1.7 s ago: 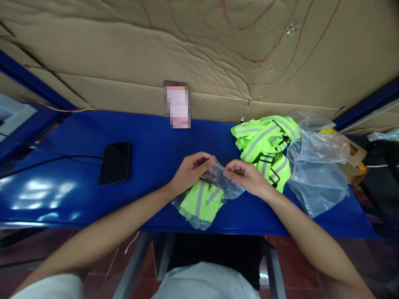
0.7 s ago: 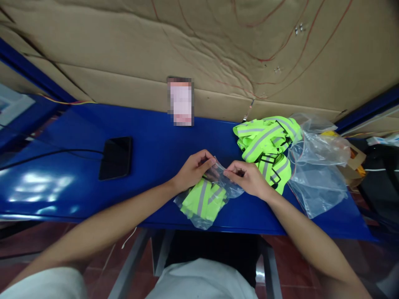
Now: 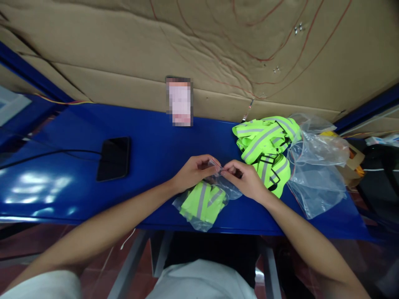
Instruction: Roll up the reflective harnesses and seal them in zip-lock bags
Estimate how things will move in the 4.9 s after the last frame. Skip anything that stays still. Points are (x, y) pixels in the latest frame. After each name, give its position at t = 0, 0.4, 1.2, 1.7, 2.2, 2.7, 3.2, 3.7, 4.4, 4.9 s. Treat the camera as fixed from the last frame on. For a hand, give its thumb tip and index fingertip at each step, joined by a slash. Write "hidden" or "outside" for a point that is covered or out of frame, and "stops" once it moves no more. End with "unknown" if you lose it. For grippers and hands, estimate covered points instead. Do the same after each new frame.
zip-lock bag with rolled reflective harness: (205, 199) (204, 199) (205, 189) (204, 183) (204, 181) (205, 184) (207, 191) (207, 194) (218, 148) (227, 133)
left hand: (222, 168)/(219, 169) (222, 170)/(220, 171) (215, 155)/(214, 158) (207, 145)/(207, 151) (205, 143)/(206, 149) (212, 152)/(210, 153) (220, 165)/(216, 161) (222, 169)/(220, 165) (216, 159)/(205, 137) (226, 140)/(216, 124)
right hand: (221, 173)/(223, 173) (221, 172)/(223, 173) (227, 167)/(233, 171) (231, 162)/(234, 167) (233, 161)/(235, 165) (231, 163)/(234, 167) (228, 168)/(232, 170) (225, 169)/(227, 172) (255, 153)/(250, 144) (296, 189)/(291, 180)

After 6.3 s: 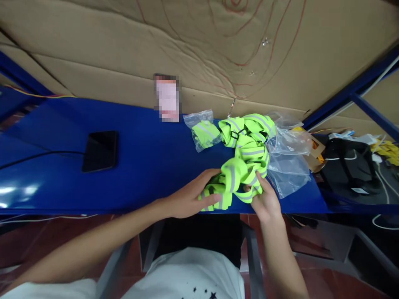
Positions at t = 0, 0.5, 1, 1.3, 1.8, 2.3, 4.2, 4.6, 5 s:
neon reflective harness with black buckle: (234, 180) (223, 170) (221, 180) (220, 182) (217, 188) (218, 195) hidden (215, 191) (214, 190)
left hand: (221, 202)/(225, 173) (208, 201)/(215, 181) (208, 218)/(218, 200) (205, 216)/(216, 199) (195, 198)/(206, 198) (207, 221)/(222, 196) unknown
right hand: (256, 171)/(253, 170) (250, 173)/(252, 160) (228, 206)/(218, 202) (214, 224)/(219, 209) (215, 226)/(211, 227) (216, 221)/(223, 193) unknown

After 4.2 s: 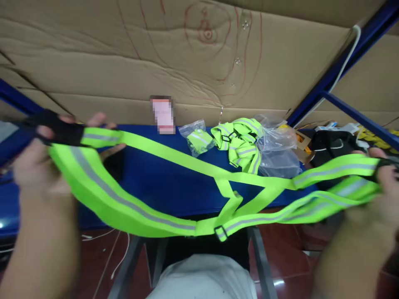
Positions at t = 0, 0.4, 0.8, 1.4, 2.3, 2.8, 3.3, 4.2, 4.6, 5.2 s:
neon reflective harness with black buckle: hidden (211, 188) (209, 188) (197, 180) (210, 178) (253, 175) (244, 182) (196, 177) (195, 174) (191, 171)

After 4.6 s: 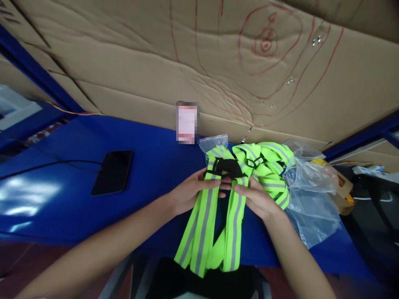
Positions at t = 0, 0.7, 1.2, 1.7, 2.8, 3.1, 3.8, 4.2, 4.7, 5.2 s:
neon reflective harness with black buckle: (216, 214) (211, 209) (223, 208) (217, 208) (219, 215) (218, 214) (217, 214) (223, 215) (230, 220) (232, 210)
left hand: (224, 184)/(226, 174) (221, 176)/(220, 168) (228, 187)/(228, 176) (229, 195)/(226, 177) (237, 222)/(238, 217) (234, 218)/(239, 212) (232, 219)/(235, 218) (231, 227)/(242, 222) (232, 231)/(235, 226) (239, 236)/(241, 222)
right hand: (233, 186)/(230, 175) (228, 184)/(224, 179) (235, 177)/(230, 179) (232, 175)/(224, 173) (233, 177)/(235, 186) (231, 182)/(228, 180) (217, 206)/(223, 180) (234, 190)/(229, 178) (230, 190)/(223, 183) (234, 180)/(235, 170)

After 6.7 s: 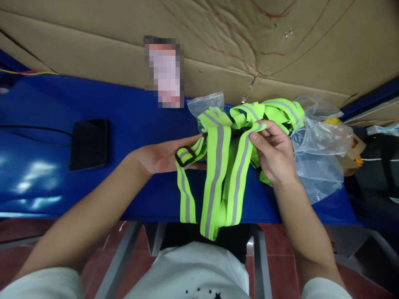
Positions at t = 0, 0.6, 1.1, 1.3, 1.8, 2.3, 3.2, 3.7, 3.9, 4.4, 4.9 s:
neon reflective harness with black buckle: (220, 170) (215, 176) (218, 180) (223, 177) (217, 176) (221, 177) (216, 177) (213, 183) (212, 186) (210, 186) (213, 186)
left hand: (162, 171)/(219, 141) (213, 151)/(215, 144) (223, 160)/(216, 150) (221, 156)/(225, 152) (215, 147)/(211, 141) (223, 160)/(232, 155) (228, 171)/(226, 168) (226, 183)/(227, 177) (226, 186)/(227, 178) (228, 180)/(209, 182) (227, 197)/(234, 193)
right hand: (251, 135)/(254, 127) (237, 137)/(233, 134) (233, 144)/(236, 150) (238, 135)/(238, 141) (232, 159)/(225, 155) (239, 139)/(227, 146) (228, 147)/(231, 131) (227, 151)/(238, 161) (223, 150)/(225, 154) (216, 166)/(219, 161) (219, 160)/(223, 162)

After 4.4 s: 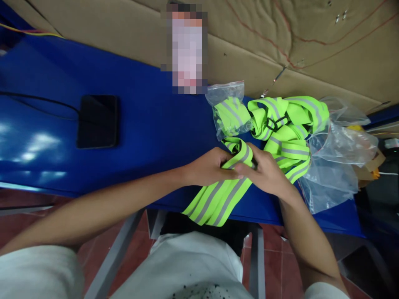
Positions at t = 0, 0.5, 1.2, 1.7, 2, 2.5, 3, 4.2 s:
neon reflective harness with black buckle: (224, 181) (228, 182) (220, 181) (224, 189) (226, 185) (223, 189) (235, 184) (224, 181)
left hand: (245, 178)/(224, 177) (244, 196)/(249, 191) (235, 188)/(236, 183) (245, 186)/(231, 186) (250, 193)/(251, 190) (250, 192)/(251, 192) (247, 197)/(242, 198) (246, 179)/(237, 178)
right hand: (234, 162)/(235, 156) (238, 156)/(239, 157) (249, 146)/(245, 145) (241, 152)/(236, 145) (235, 155)/(233, 141) (226, 173)/(225, 154) (258, 144)/(250, 160) (228, 167)/(234, 144)

